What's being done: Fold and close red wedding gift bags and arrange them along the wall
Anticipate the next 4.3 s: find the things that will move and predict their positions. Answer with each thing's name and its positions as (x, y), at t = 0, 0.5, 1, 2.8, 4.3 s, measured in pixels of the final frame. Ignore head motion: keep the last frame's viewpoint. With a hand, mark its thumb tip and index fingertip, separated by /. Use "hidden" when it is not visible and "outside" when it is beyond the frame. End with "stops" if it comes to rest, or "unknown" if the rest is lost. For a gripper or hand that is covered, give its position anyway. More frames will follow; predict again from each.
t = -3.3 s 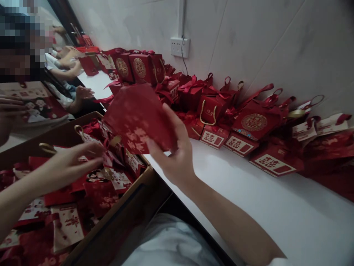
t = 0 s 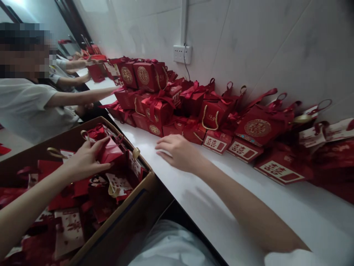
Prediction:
right hand: (157, 153)/(155, 152) (226, 167)/(215, 162) (321, 180)/(302, 161) unknown

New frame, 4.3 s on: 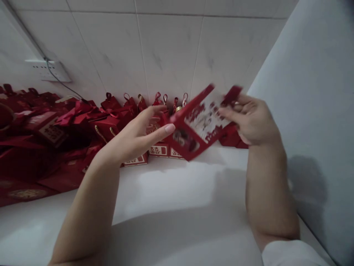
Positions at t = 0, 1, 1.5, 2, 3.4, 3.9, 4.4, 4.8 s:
red window gift bag with white wedding-couple flap and red loop: (200, 123) (168, 189) (181, 163) (192, 172) (188, 163) (183, 164) stops
left hand: (171, 128)/(169, 109) (172, 138)/(180, 148) (168, 116)/(177, 127) (179, 167)/(182, 148) (173, 171)/(174, 160) (167, 173)/(168, 159) unknown
right hand: (218, 111)/(218, 100) (215, 152)/(200, 140) (204, 141)/(186, 122) (191, 160)/(179, 133) (186, 147)/(183, 146) (179, 148)/(170, 142) (194, 142)/(185, 139) (194, 147)/(185, 143)

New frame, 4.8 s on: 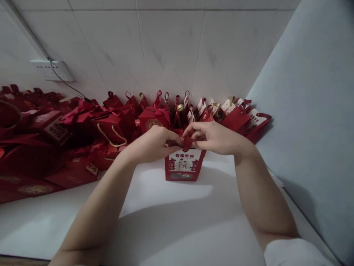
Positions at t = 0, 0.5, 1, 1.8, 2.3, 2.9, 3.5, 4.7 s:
right hand: (194, 145)/(186, 141) (193, 144)/(189, 147) (194, 146)/(190, 151) (189, 152)/(191, 153) (192, 150)/(190, 151) (193, 151)/(192, 151) (192, 153)/(193, 151) (184, 140)/(178, 136)

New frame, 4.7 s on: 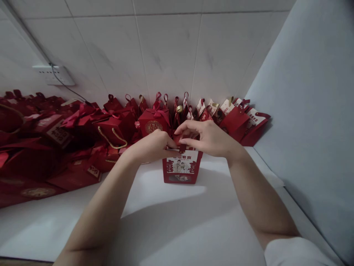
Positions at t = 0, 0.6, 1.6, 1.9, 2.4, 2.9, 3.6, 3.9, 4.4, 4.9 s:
red window gift bag with white wedding-couple flap and red loop: (181, 165) (176, 164) (182, 123) (175, 114) (175, 120) (177, 124) (177, 129) (177, 131) (176, 159) (180, 146)
left hand: (178, 155)/(171, 159) (168, 157)/(165, 156) (172, 118)/(173, 119) (162, 109)/(165, 116) (160, 113)/(167, 119) (159, 147)/(168, 145) (160, 152)/(160, 159) (161, 154)/(163, 158) (167, 138)/(169, 136) unknown
right hand: (183, 141)/(176, 137) (188, 154)/(192, 156) (205, 100)/(201, 105) (197, 108)/(200, 108) (189, 122)/(179, 130) (191, 121)/(183, 129) (192, 148)/(180, 145) (193, 150)/(183, 148) (194, 160)/(190, 163) (190, 133)/(194, 133)

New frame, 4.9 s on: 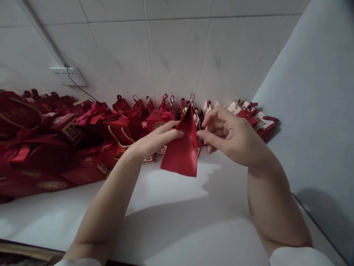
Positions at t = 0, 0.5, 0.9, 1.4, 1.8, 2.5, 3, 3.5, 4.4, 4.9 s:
red window gift bag with white wedding-couple flap and red loop: (187, 146) (192, 133) (198, 129) (194, 131) (200, 120) (204, 137) (195, 137) (195, 134) (195, 127) (202, 131)
right hand: (198, 134)/(202, 134) (201, 138)/(222, 150) (210, 133)/(220, 146) (203, 134)/(221, 150) (221, 113)/(212, 120) (211, 156)/(201, 143) (218, 119)/(223, 149) (218, 142)/(209, 112) (207, 147)/(204, 115) (212, 154)/(202, 121)

